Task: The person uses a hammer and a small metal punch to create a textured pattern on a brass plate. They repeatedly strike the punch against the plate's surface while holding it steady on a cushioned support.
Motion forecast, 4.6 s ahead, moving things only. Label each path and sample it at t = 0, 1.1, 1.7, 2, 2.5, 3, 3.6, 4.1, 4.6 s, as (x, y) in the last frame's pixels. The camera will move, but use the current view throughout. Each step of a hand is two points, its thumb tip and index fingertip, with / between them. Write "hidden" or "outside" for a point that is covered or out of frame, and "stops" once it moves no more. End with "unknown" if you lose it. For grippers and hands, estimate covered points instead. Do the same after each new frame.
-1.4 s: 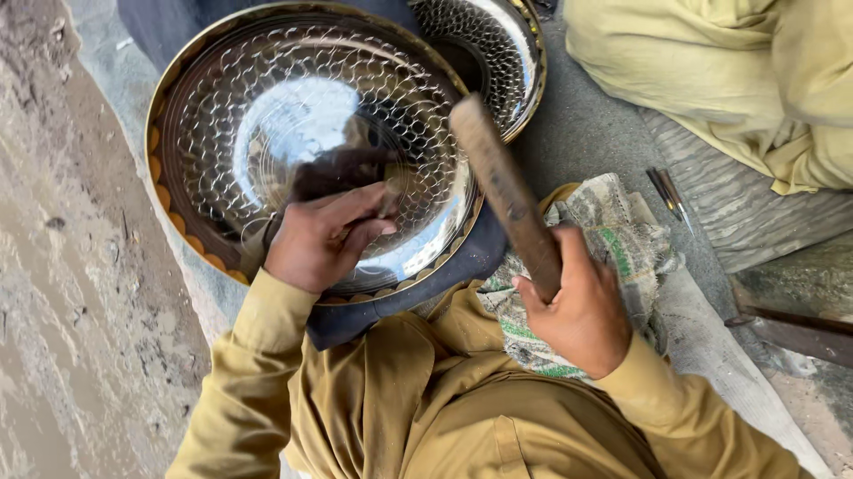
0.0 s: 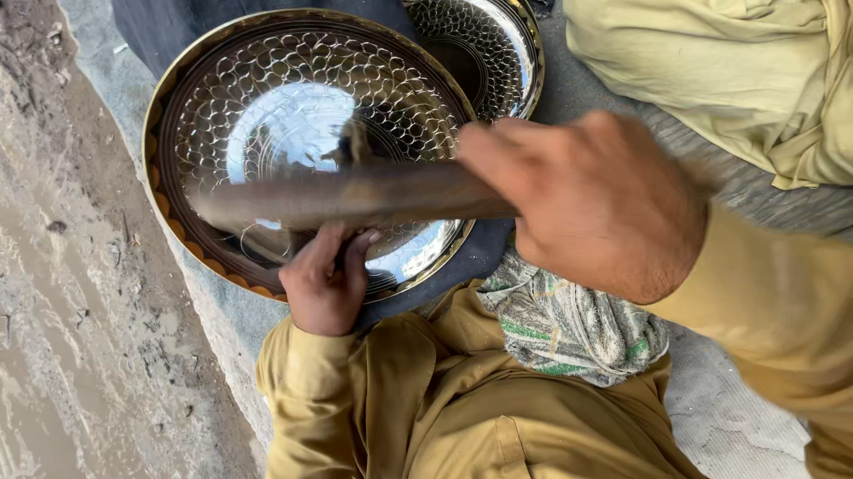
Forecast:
wooden mallet stick: (446, 190) (467, 200) (353, 136) (431, 103) (538, 182) (464, 137) (499, 211) (523, 204) (459, 178)
small metal punch: (349, 229) (373, 211) (271, 250) (221, 270) (348, 303) (339, 253) (391, 226) (382, 225) (373, 214)
left hand: (365, 234)/(358, 215) (370, 227)/(369, 202) (336, 219)/(304, 213) (276, 264)/(230, 245) (365, 303)/(334, 279) (381, 253)/(358, 256) (397, 245)/(389, 215) (391, 244)/(383, 207) (384, 239)/(373, 214)
right hand: (515, 189)/(494, 166) (512, 217)/(506, 187) (341, 171)/(336, 134) (475, 118)/(458, 64) (520, 239)/(536, 201) (506, 186)/(508, 124) (558, 249)/(545, 196) (539, 264)/(550, 231) (517, 207)/(498, 161)

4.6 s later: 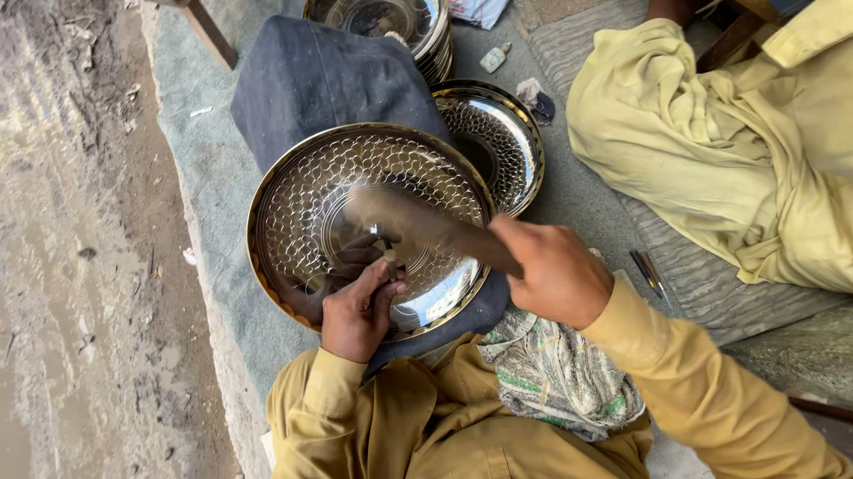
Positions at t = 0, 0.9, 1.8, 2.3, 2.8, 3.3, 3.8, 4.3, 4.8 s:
wooden mallet stick: (464, 239) (447, 235) (498, 282) (464, 224) (431, 237) (383, 235) (396, 233) (475, 229) (504, 277)
small metal punch: (391, 262) (355, 278) (430, 277) (363, 269) (340, 286) (318, 302) (331, 293) (359, 261) (413, 271)
left hand: (398, 283)/(391, 262) (391, 287)/(376, 271) (411, 293)/(429, 271) (382, 284)/(364, 260) (377, 288)/(352, 288) (372, 295)/(342, 291) (378, 291)/(351, 283) (397, 282)/(380, 264) (414, 287)/(417, 257)
right hand: (508, 265)/(495, 229) (489, 248)/(471, 225) (498, 336)/(509, 312) (501, 265)/(495, 231) (398, 251)/(394, 230) (353, 249)/(371, 223) (397, 266)/(407, 248) (480, 227)/(464, 206) (552, 314)/(537, 268)

